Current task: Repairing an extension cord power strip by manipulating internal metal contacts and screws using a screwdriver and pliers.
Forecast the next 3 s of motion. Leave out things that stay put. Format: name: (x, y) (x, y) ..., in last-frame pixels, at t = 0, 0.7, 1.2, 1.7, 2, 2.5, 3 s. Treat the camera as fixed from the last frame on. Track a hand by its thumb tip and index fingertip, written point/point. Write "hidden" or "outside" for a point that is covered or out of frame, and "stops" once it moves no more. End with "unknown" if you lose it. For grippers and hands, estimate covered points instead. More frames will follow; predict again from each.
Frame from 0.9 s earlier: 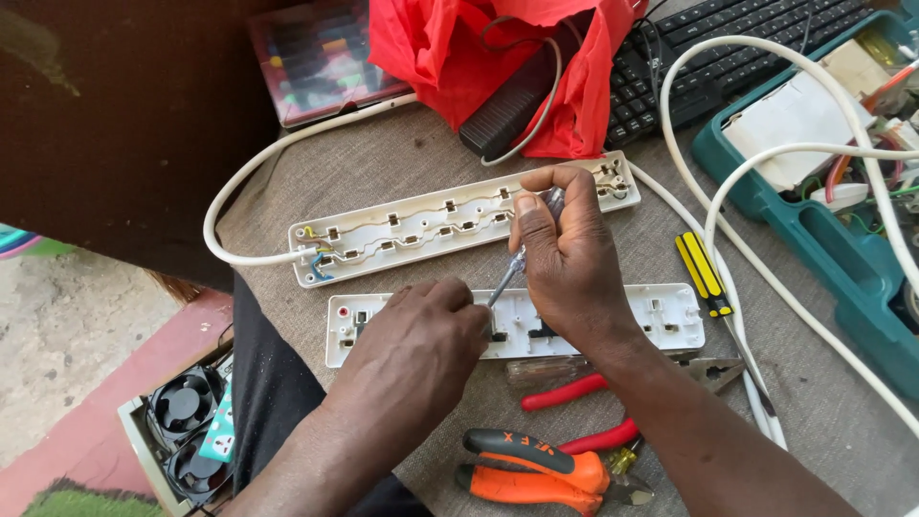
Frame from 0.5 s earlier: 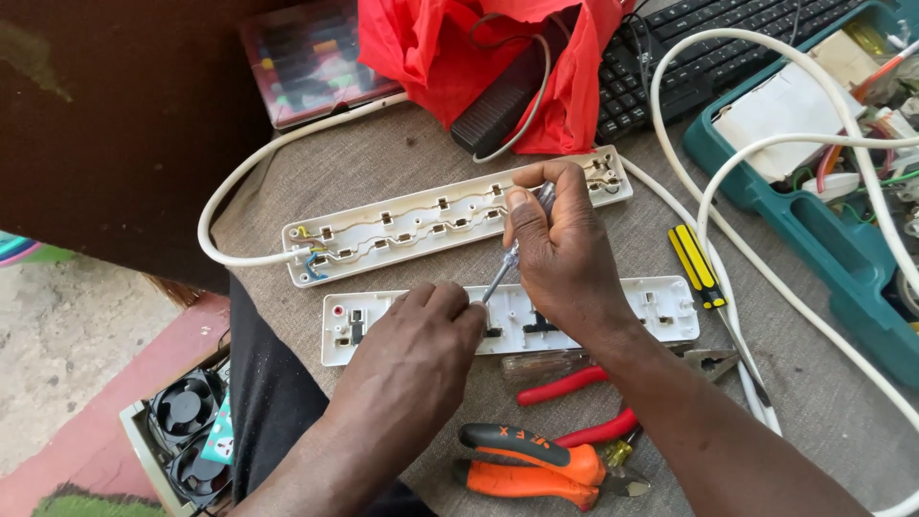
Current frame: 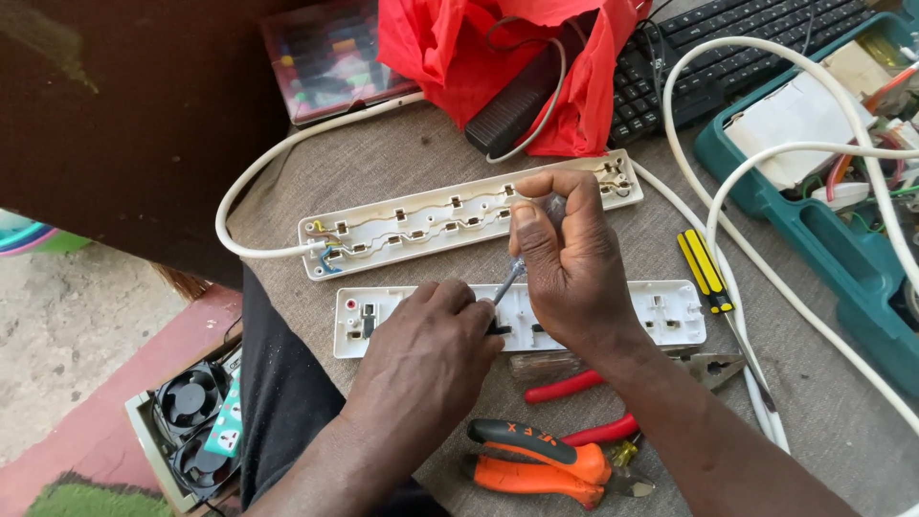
clear-handled tester screwdriver: (527, 253) (581, 252) (545, 311) (598, 268) (605, 258) stops
black T-shaped plastic socket shutter: (497, 327) (497, 327) (491, 312) (541, 275) (544, 265) stops
left hand: (500, 343)/(479, 338) (501, 339)/(480, 319) (496, 323)/(484, 300) (481, 328)/(491, 317) (494, 328)/(470, 342) (491, 328)/(478, 335) (496, 318)/(474, 334)
right hand: (521, 213)/(521, 197) (560, 258)/(544, 245) (503, 325)/(496, 314) (552, 274)/(546, 271) (566, 258)/(563, 270) stops

